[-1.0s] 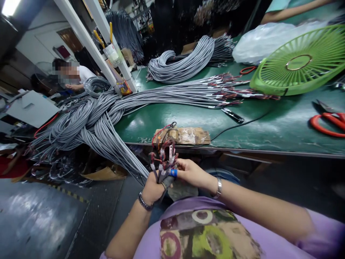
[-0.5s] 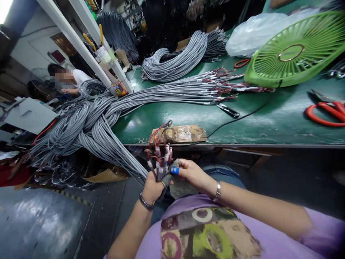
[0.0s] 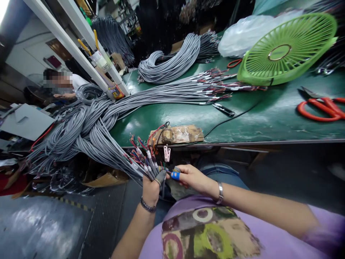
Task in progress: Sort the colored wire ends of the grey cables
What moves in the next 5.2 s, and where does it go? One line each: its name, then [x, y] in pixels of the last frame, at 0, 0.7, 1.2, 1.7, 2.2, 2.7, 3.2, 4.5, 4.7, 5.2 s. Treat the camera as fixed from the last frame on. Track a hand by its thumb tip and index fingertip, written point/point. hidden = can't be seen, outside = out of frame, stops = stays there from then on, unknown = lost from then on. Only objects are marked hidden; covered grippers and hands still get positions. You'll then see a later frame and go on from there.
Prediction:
bundle of grey cables with colored wire ends: [149, 167] [147, 169] [160, 172] [149, 170] [161, 171] [151, 171] [152, 171] [152, 159] [153, 157] [155, 158]
left hand: [165, 171]/[167, 175] [164, 173]/[165, 178] [174, 181]/[172, 183] [166, 173]/[165, 178] [176, 180]/[174, 179] [168, 173]/[166, 176] [167, 173]/[167, 179] [167, 170]/[164, 174] [169, 168]/[167, 171] [171, 169]/[168, 171]
right hand: [169, 175]/[175, 180] [169, 172]/[174, 177] [165, 179]/[171, 177] [171, 173]/[171, 171] [167, 178]/[172, 178] [167, 172]/[168, 171] [167, 170]/[174, 172] [169, 149]/[169, 158] [169, 147]/[169, 158] [170, 143]/[162, 154]

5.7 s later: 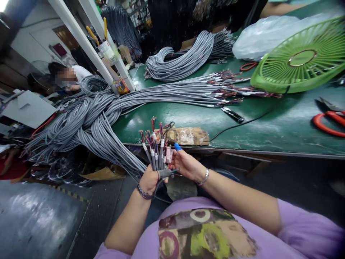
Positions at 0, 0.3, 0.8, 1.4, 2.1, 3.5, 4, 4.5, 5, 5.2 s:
bundle of grey cables with colored wire ends: [156, 159] [155, 162] [155, 159] [155, 160] [156, 158] [156, 163] [150, 167] [154, 164] stops

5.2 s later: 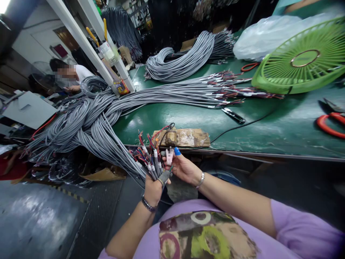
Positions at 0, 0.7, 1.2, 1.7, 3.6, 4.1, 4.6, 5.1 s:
bundle of grey cables with colored wire ends: [154, 166] [161, 171] [151, 169] [150, 166] [152, 168] [145, 175] [150, 168] [153, 168]
left hand: [168, 172]/[168, 179] [174, 179]/[173, 182] [165, 172]/[165, 176] [167, 168]/[166, 171] [167, 172]/[167, 177] [162, 172]/[163, 177] [166, 168]/[166, 174] [167, 170]/[168, 175]
right hand: [174, 147]/[167, 155] [169, 174]/[172, 176] [170, 172]/[174, 175] [173, 149]/[166, 159] [168, 169]/[172, 171] [171, 174]/[174, 175] [172, 146]/[166, 157] [174, 145]/[164, 156]

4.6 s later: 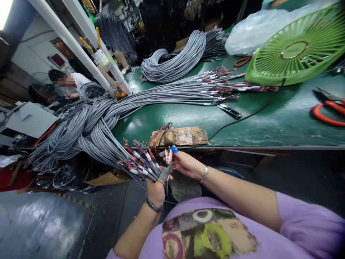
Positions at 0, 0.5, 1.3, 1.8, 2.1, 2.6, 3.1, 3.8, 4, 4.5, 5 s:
left hand: [166, 168]/[167, 174] [168, 170]/[169, 175] [173, 177]/[170, 177] [167, 172]/[166, 175] [169, 169]/[169, 174] [169, 169]/[169, 174] [170, 168]/[170, 173] [168, 174]/[168, 178] [168, 174]/[168, 180] [168, 173]/[168, 179] [166, 172]/[166, 176]
right hand: [170, 146]/[165, 157] [172, 145]/[164, 156] [167, 173]/[172, 175] [174, 152]/[172, 163] [170, 150]/[167, 162] [171, 149]/[168, 160] [171, 144]/[167, 156] [172, 161]/[168, 167] [168, 172]/[165, 171] [164, 169]/[168, 170] [167, 174]/[169, 172]

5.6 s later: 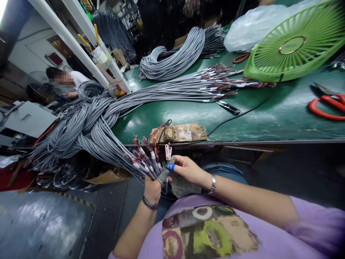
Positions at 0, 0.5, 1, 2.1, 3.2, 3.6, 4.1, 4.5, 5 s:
right hand: [166, 168]/[171, 168] [168, 165]/[170, 168] [167, 165]/[172, 168] [172, 142]/[168, 154] [170, 145]/[167, 151] [171, 142]/[164, 152] [170, 142]/[165, 150] [173, 142]/[164, 152] [175, 149]/[171, 159]

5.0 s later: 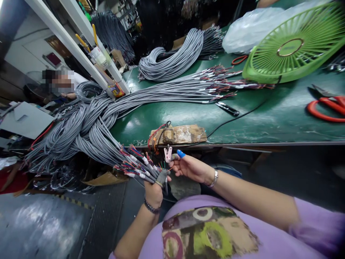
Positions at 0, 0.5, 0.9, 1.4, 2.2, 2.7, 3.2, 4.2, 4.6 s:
bundle of grey cables with colored wire ends: [147, 171] [148, 170] [151, 171] [151, 172] [150, 166] [154, 165] [154, 164] [150, 167] [146, 172]
right hand: [174, 151]/[170, 162] [169, 162]/[167, 166] [166, 171]/[169, 170] [177, 155]/[179, 157] [168, 148]/[168, 155] [168, 149]/[167, 154] [170, 149]/[168, 155] [172, 148]/[168, 157] [173, 155]/[170, 163]

